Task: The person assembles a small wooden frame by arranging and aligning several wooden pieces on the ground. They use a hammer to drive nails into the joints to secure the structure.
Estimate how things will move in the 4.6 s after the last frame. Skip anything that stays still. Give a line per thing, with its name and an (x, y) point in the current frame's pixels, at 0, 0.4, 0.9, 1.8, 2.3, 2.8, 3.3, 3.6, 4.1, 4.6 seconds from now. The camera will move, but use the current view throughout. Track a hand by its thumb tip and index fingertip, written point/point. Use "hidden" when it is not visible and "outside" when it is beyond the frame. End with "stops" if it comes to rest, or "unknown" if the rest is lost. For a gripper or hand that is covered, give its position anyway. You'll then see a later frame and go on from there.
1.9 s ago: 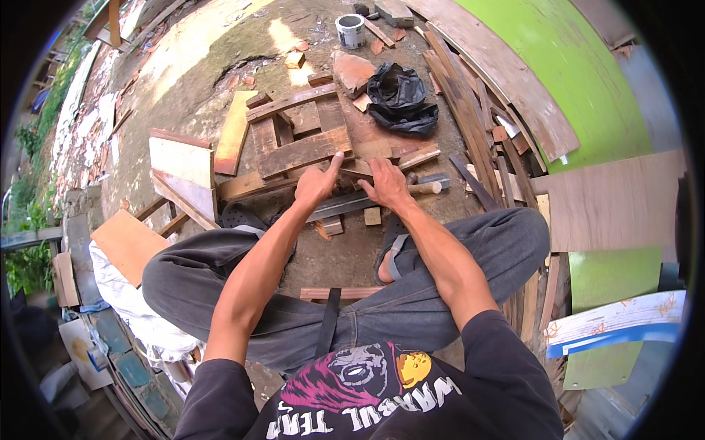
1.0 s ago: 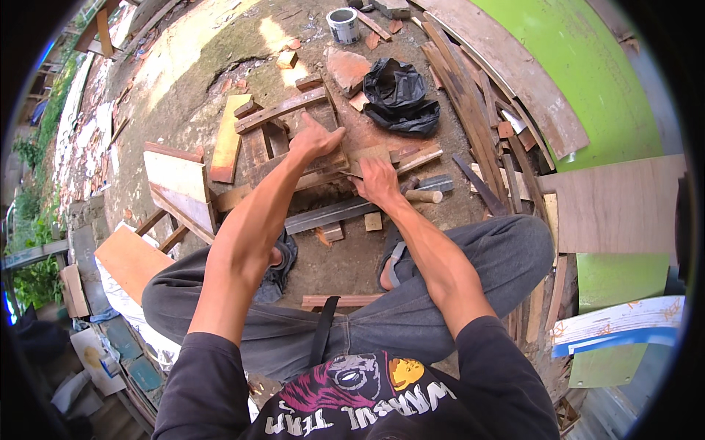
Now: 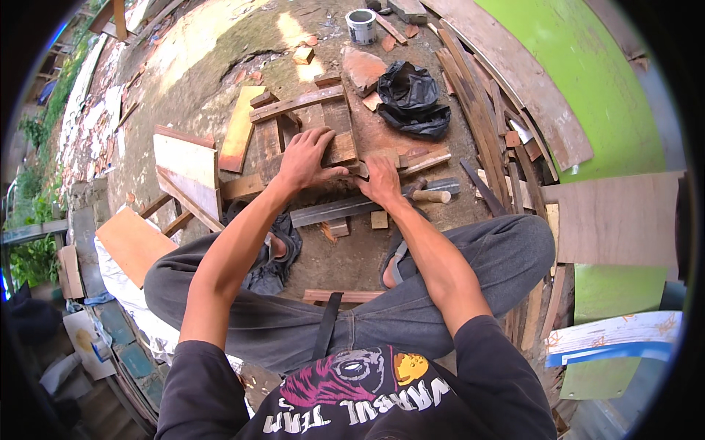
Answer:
short wide weathered plank: (310, 157) (309, 161) (309, 160) (309, 160) (309, 159) (311, 158) (320, 167) (319, 169) (315, 167) (314, 166)
left hand: (347, 171)/(332, 128) (347, 176)/(339, 135) (282, 186)/(274, 145) (272, 184)/(270, 154) (271, 184)/(269, 154) (280, 192)/(261, 146) (292, 196)/(267, 158) (290, 197)/(268, 163) (289, 195)/(264, 161) (283, 195)/(265, 165)
right hand: (355, 179)/(365, 160) (360, 173)/(368, 129) (359, 165)/(352, 133) (362, 165)/(354, 133) (361, 164)/(354, 131) (361, 171)/(364, 123) (366, 183)/(371, 141) (360, 184)/(368, 132) (358, 178)/(356, 126) (360, 175)/(355, 138)

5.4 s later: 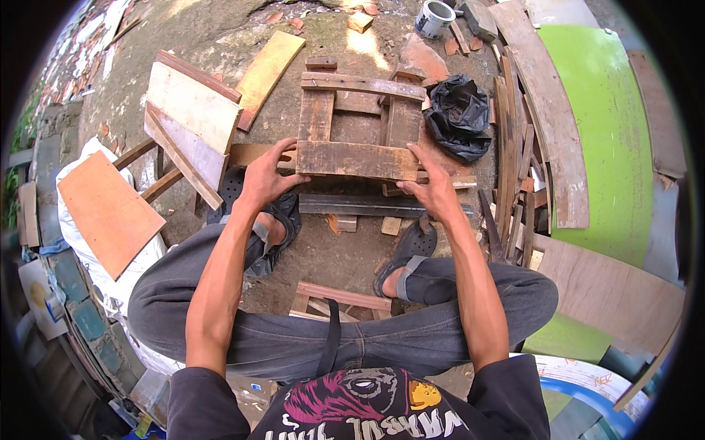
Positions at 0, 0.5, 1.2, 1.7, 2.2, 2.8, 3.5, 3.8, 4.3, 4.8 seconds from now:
left hand: (309, 180)/(296, 139) (307, 180)/(294, 138) (312, 173)/(306, 130) (314, 175)/(307, 126) (410, 127)/(399, 105) (400, 135)/(393, 114) (397, 131)/(394, 110) (398, 129)/(395, 110) stops
right hand: (402, 184)/(411, 144) (403, 184)/(411, 145) (402, 180)/(417, 142) (399, 181)/(416, 142) (451, 145)/(455, 138) (453, 161)/(448, 152) (446, 146)/(445, 145) (460, 146)/(456, 142) (458, 142)/(456, 133) (457, 135)/(457, 131)

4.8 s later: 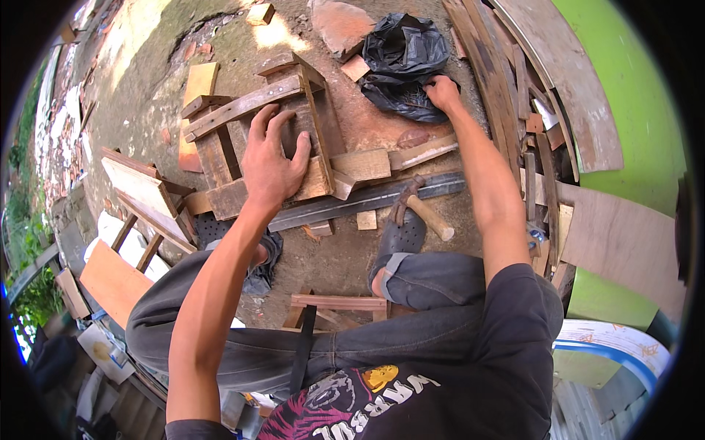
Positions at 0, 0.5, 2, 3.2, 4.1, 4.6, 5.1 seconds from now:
left hand: (305, 134)/(290, 112) (305, 135)/(290, 113) (311, 163)/(301, 150) stops
right hand: (425, 86)/(427, 80) (426, 85)/(429, 79) (336, 178)/(319, 160) (322, 169)/(324, 165) (337, 176)/(320, 163) (333, 162)/(326, 151) (321, 166)/(326, 162)

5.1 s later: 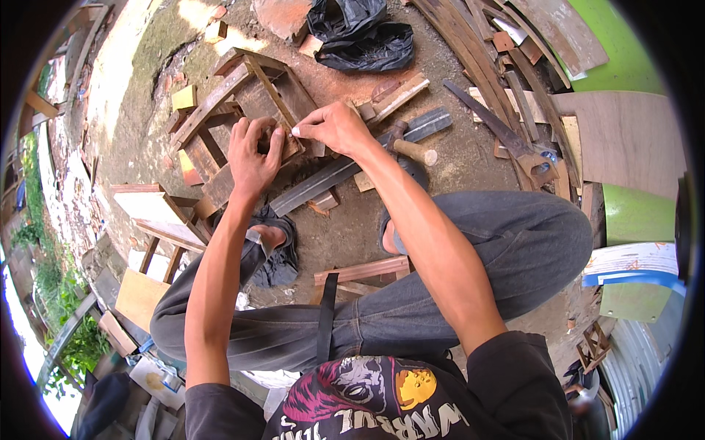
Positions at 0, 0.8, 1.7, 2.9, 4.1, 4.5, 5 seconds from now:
small metal nail: (293, 133) (291, 117) (290, 126) (320, 100) (324, 116) (308, 111) (296, 130)
left hand: (280, 130)/(272, 125) (285, 124)/(272, 118) (278, 126)/(271, 121) (223, 195)/(198, 163) (278, 134)/(263, 122) (281, 135)/(261, 123) (279, 136)/(264, 130)
right hand: (295, 134)/(301, 131) (291, 112)/(293, 117) (296, 132)/(289, 123) (319, 100)/(316, 95) (321, 116)/(320, 110) (306, 107)/(306, 89) (296, 124)/(301, 125)

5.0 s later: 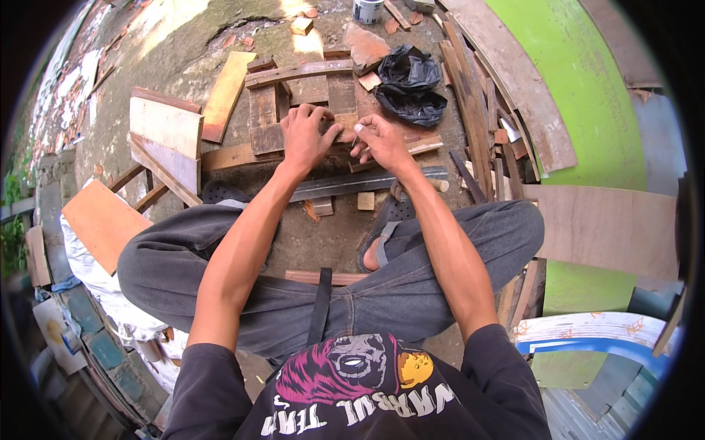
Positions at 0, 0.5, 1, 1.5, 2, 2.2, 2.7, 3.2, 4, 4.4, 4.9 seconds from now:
small metal nail: (356, 129) (378, 110) (364, 108) (355, 120) (352, 122) (352, 122) (352, 123) (352, 124) (345, 117) stops
left hand: (339, 127)/(330, 116) (327, 114)/(328, 112) (319, 110)/(322, 107) (327, 118)/(327, 113) (325, 114)/(326, 112) (325, 112)/(325, 112) (328, 112)/(327, 111) (327, 112)/(327, 111) (348, 125)/(345, 111) (345, 125)/(345, 116) (345, 125)/(343, 118)
right hand: (361, 124)/(360, 127) (373, 109)/(371, 110) (369, 103)/(366, 104) (358, 118)/(360, 117) (357, 119)/(357, 116) (357, 119)/(357, 117) (356, 119)/(358, 116) (356, 119)/(358, 117) (352, 122)/(347, 114) (364, 126)/(351, 108) (415, 192)/(419, 189)

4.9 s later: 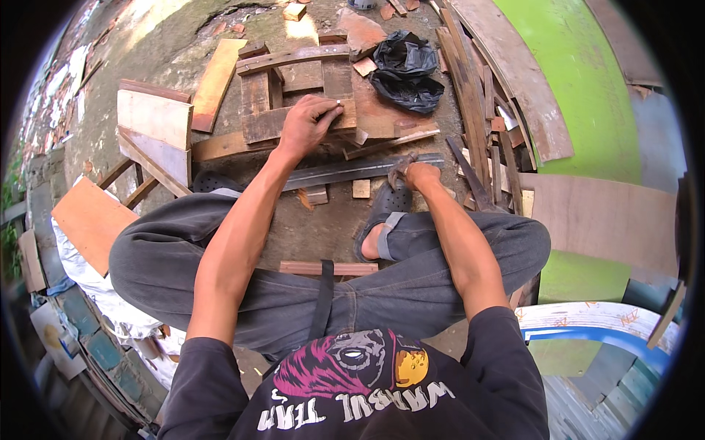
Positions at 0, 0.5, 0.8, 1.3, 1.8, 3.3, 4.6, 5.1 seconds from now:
claw hammer with wooden handle: (416, 172) (425, 145) (409, 109) (381, 112) (375, 109) (381, 141) (386, 135) (375, 141)
small metal nail: (338, 103) (338, 105) (337, 106) (337, 108) (337, 108) (326, 112) stops
left hand: (339, 112)/(336, 104) (338, 113)/(337, 105) (339, 113)/(340, 104) (343, 114)/(344, 106) (342, 115)/(345, 107) (313, 93)/(309, 89) (315, 100)/(299, 124) (313, 93)/(300, 117)
right hand: (410, 179)/(413, 176) (407, 141)/(414, 146) (392, 101)/(394, 109) (362, 108)/(374, 112) (356, 110)/(365, 103) (369, 128)/(373, 142) (373, 131)/(379, 140) (360, 133)/(371, 137)

